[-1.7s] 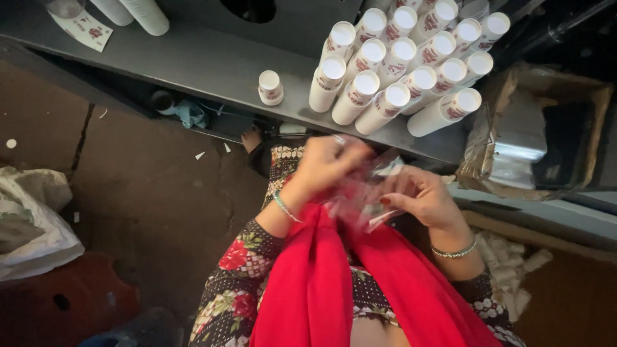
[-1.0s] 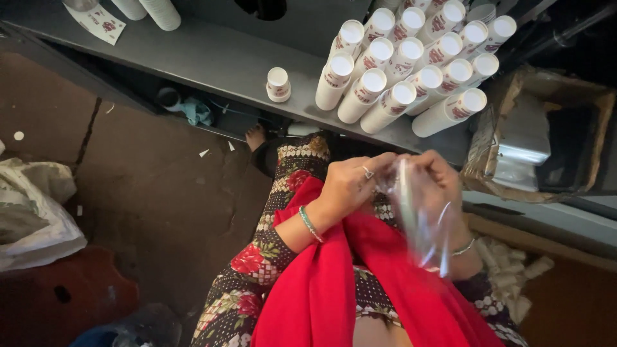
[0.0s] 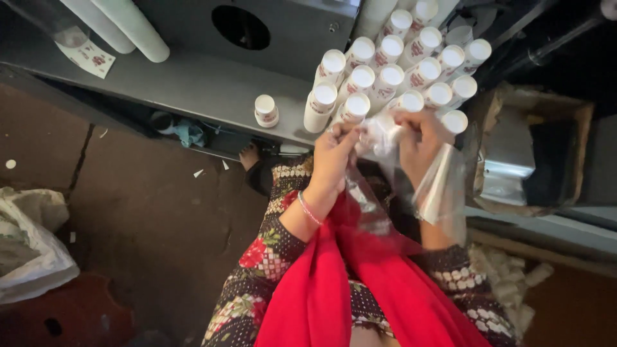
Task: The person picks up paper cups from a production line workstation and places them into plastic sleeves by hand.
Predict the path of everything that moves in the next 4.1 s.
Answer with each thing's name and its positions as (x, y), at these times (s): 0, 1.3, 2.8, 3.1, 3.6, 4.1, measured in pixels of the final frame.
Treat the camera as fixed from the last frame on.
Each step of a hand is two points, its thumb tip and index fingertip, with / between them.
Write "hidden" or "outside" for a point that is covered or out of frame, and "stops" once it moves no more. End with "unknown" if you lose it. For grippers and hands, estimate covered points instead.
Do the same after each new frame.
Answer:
clear plastic sleeve: (410, 169) (373, 238) hidden hidden hidden hidden
clear plastic sleeve: hidden hidden (385, 215) (402, 213) (397, 216) (424, 196)
stack of white printed paper cups: (380, 137) (374, 238) hidden hidden hidden hidden
stack of white printed paper cups: (449, 124) (449, 124) (402, 143) (404, 138) stops
left hand: (358, 132)/(360, 132) (393, 214)/(384, 203) (381, 201)/(389, 191) (391, 195)/(409, 175) (382, 185)/(378, 198) (396, 161)/(401, 159)
right hand: (402, 124)/(404, 119) (395, 215)/(399, 205) (407, 144)/(429, 135) (405, 189)/(407, 169) (402, 189)/(401, 192) (438, 151)/(437, 153)

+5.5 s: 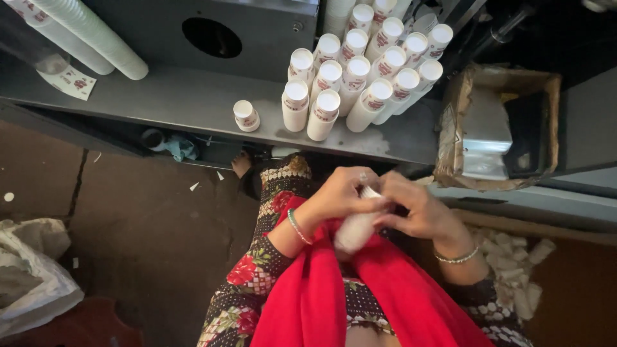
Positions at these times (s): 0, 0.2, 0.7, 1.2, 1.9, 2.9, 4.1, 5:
clear plastic sleeve: (357, 227) (427, 193) hidden hidden hidden hidden hidden hidden
clear plastic sleeve: hidden hidden hidden (488, 95) (393, 174) (427, 196) (397, 113) (384, 195)
clear plastic sleeve: hidden hidden hidden hidden hidden (361, 240) (366, 206) hidden
stack of white printed paper cups: (357, 227) (427, 193) hidden hidden hidden hidden hidden hidden
stack of white printed paper cups: (369, 105) (369, 105) (369, 105) (369, 105) (369, 105) (369, 105) (374, 123) (383, 203)
left hand: (384, 204)/(381, 187) (383, 181)/(385, 178) (371, 169)/(373, 170) (371, 164)/(374, 167) (322, 150)/(332, 148) (380, 170)/(379, 181) (354, 125)/(356, 127) (385, 185)/(391, 164)
right hand: (380, 215)/(389, 201) (445, 205)/(456, 196) (498, 119)/(499, 114) (495, 116)/(496, 113) (434, 178)/(436, 173) (413, 170)/(407, 173) (390, 103)/(385, 100) (412, 146)/(418, 142)

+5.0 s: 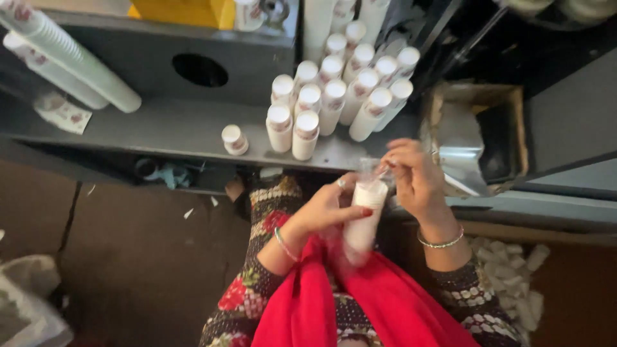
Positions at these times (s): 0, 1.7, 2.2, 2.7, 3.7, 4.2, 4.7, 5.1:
clear plastic sleeve: hidden hidden (332, 195) (322, 202) (309, 212) (308, 220) stops
long stack of white paper cups: hidden outside (366, 158) (380, 130) (331, 128) (310, 146) stops
stack of white printed paper cups: hidden hidden hidden hidden hidden (350, 129) (341, 152) (328, 156)
left hand: (365, 203)/(370, 183) (365, 164)/(362, 163) (300, 135)/(328, 129) (337, 180)/(323, 161) (317, 154)/(318, 161) (321, 161)/(314, 173) (321, 172)/(315, 174) (320, 173)/(317, 175)

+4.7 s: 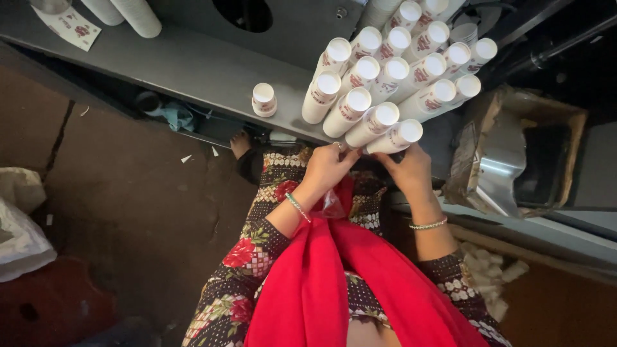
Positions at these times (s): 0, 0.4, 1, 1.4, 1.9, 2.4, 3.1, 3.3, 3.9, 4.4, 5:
clear plastic sleeve: (331, 204) (330, 204) (328, 210) (337, 201) (350, 200) (350, 198) (324, 179) (316, 173) (293, 156) (285, 153) (277, 148)
short stack of printed paper cups: hidden hidden hidden (444, 114) (422, 122) (421, 122) (415, 168) (374, 174) (263, 77) (281, 78) (274, 80)
single printed paper cup: hidden hidden hidden hidden hidden (414, 35) (414, 35) (414, 35) (428, 44) (297, 74) (265, 67)
left hand: (360, 152)/(350, 153) (358, 154)/(352, 154) (355, 160)/(348, 163) (368, 151)/(363, 151) (388, 145)/(375, 157) (389, 141)/(375, 156) (388, 172)/(379, 156) (378, 198)/(377, 164) (276, 89)/(253, 67) (289, 87)/(267, 64) (277, 95)/(260, 72)
right hand: (376, 153)/(394, 139) (461, 105)/(466, 101) outside (429, 137)/(465, 99) (410, 142)/(427, 113) (406, 140)/(423, 112) (408, 194)/(416, 159) (379, 195)/(379, 163) (432, 60)/(437, 27) (307, 90)/(316, 61) (263, 79)/(276, 55)

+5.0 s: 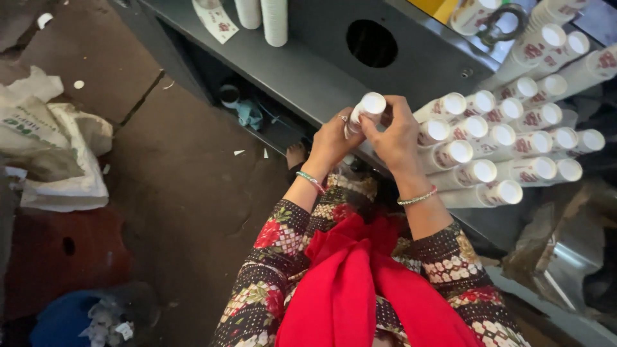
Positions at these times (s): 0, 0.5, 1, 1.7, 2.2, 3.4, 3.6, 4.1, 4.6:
clear plastic sleeve: (349, 178) (358, 188) (369, 200) (444, 256) (461, 238) (436, 230) (441, 260) (436, 274) hidden
stack of white printed paper cups: (482, 196) (482, 196) (482, 196) (482, 196) (482, 196) (438, 231) (441, 266) (441, 275) hidden
short stack of printed paper cups: (362, 118) (354, 116) (350, 106) stops
single printed paper cup: (369, 108) (360, 108) (355, 99) stops
left hand: (366, 132)/(357, 109) (341, 129)/(330, 125) (376, 167)/(373, 161) (438, 217)/(450, 210) (471, 254)/(455, 251) (429, 194)/(430, 192) (458, 196)/(461, 192) (472, 266)/(469, 250) (466, 228)/(463, 229)
right hand: (363, 117)/(381, 100) (360, 130)/(371, 116) (391, 203)/(395, 212) (462, 234)/(457, 233) (458, 222)/(461, 228) (468, 195)/(473, 196) (470, 214)/(472, 213) (467, 278)/(484, 270) (606, 244)/(595, 238)

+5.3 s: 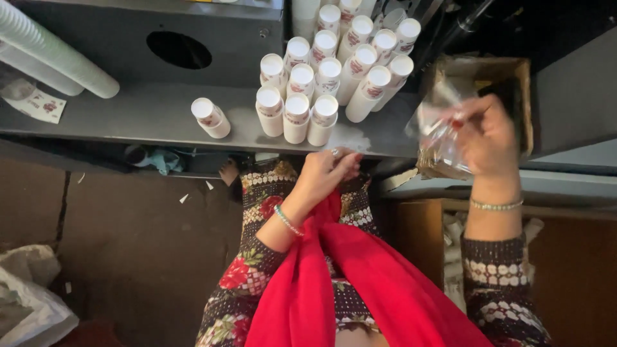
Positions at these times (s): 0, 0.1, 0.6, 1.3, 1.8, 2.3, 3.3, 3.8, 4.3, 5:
clear plastic sleeve: (440, 125) (421, 157) (358, 188) (360, 185) (360, 213) (368, 196) (359, 228) (361, 235) hidden hidden
stack of white printed paper cups: (367, 93) (367, 93) (373, 99) (352, 129) (352, 129) (352, 129) (360, 231) (362, 235) hidden hidden
left hand: (355, 156)/(358, 156) (366, 157)/(366, 150) (354, 169)/(350, 172) (349, 182)/(359, 166) (338, 173)/(339, 184) (360, 176)/(357, 176) (348, 157)/(349, 153) (376, 195)/(375, 196) (363, 165)/(365, 170) (352, 161)/(354, 167)
right hand: (459, 116)/(463, 112) (436, 156)/(437, 151) (381, 97)/(391, 85) (370, 166)/(374, 156) (372, 167)/(362, 178) (372, 144)/(372, 145) (352, 182)/(350, 178) (383, 226)/(398, 210) (495, 143)/(493, 142) (470, 108)/(474, 101)

